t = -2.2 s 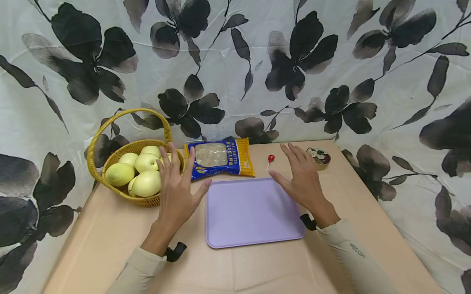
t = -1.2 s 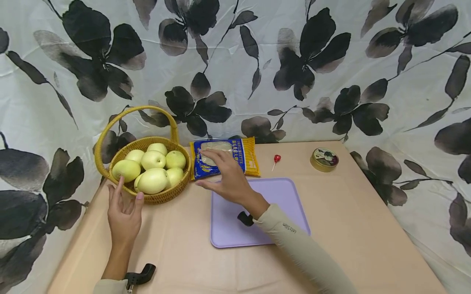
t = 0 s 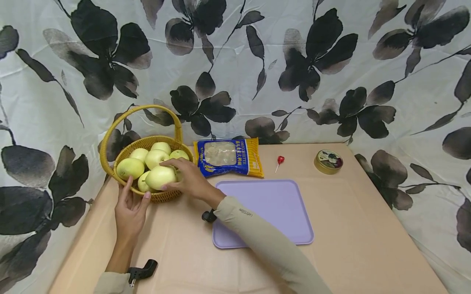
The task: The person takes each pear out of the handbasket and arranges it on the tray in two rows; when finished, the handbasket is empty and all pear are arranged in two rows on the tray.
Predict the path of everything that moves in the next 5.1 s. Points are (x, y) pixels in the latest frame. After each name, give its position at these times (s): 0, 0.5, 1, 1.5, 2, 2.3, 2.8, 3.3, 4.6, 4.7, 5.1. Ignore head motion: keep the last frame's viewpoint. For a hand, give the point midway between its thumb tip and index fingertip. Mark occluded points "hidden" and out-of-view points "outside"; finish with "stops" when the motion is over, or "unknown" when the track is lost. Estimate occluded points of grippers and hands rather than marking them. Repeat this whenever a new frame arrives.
pale yellow-green pear: (161, 177) (187, 171) (218, 178) (225, 185) (229, 187) (224, 187) stops
right hand: (157, 177) (185, 170) (218, 177) (225, 184) (227, 187) (223, 187) (225, 184) (193, 165) (150, 159) stops

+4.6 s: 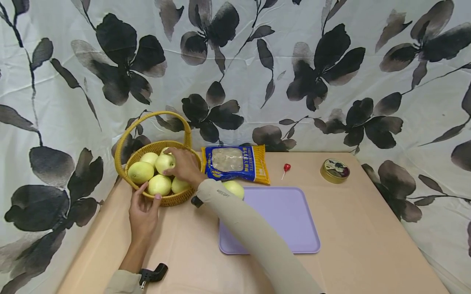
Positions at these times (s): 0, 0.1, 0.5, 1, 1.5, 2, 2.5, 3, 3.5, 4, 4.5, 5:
pale yellow-green pear: (166, 164) (165, 164) (166, 161) (186, 162) (227, 167) (255, 183) (257, 191) (259, 192) (257, 191) stops
right hand: (160, 163) (160, 162) (161, 160) (184, 161) (228, 166) (257, 182) (258, 191) (259, 193) (256, 192) (257, 194) (248, 179) (199, 166)

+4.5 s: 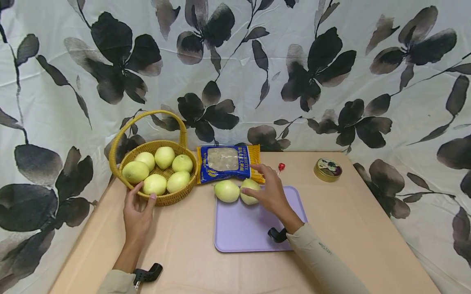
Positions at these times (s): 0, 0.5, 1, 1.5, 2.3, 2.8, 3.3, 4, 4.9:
pale yellow-green pear: (135, 171) (135, 171) (135, 171) (134, 171) (135, 171) (145, 163) (169, 162) (223, 167) (274, 185)
right hand: (244, 178) (194, 166) (147, 164) (129, 168) (127, 169) (136, 162) (162, 162) (218, 169) (270, 187)

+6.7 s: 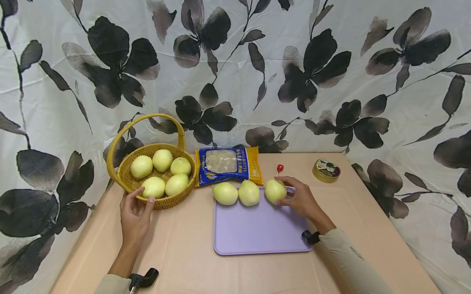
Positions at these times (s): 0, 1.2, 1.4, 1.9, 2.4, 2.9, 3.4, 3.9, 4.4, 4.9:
right hand: (274, 192) (271, 183) (262, 175) (220, 164) (183, 157) (173, 160) (171, 163) (170, 162) (169, 165) (168, 159)

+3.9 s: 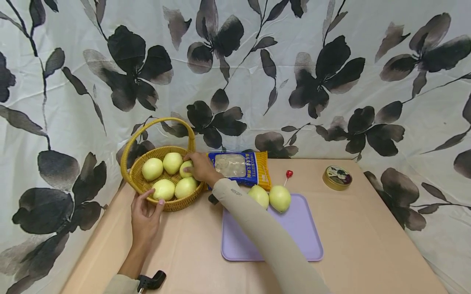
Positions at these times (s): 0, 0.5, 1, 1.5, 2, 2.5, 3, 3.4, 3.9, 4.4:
pale yellow-green pear: (188, 169) (186, 170) (185, 166) (192, 159) (216, 161) (261, 170) (301, 188) (303, 197) stops
right hand: (180, 165) (179, 168) (178, 162) (186, 154) (213, 159) (261, 168) (303, 187) (302, 198) (306, 201) (304, 197)

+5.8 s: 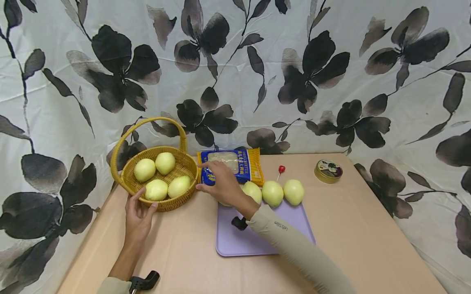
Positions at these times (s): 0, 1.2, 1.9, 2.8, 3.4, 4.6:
pale yellow-green pear: (179, 187) (178, 187) (181, 176) (220, 203) (227, 224) (226, 219)
right hand: (194, 177) (169, 185) (172, 173) (213, 202) (221, 223) (231, 216)

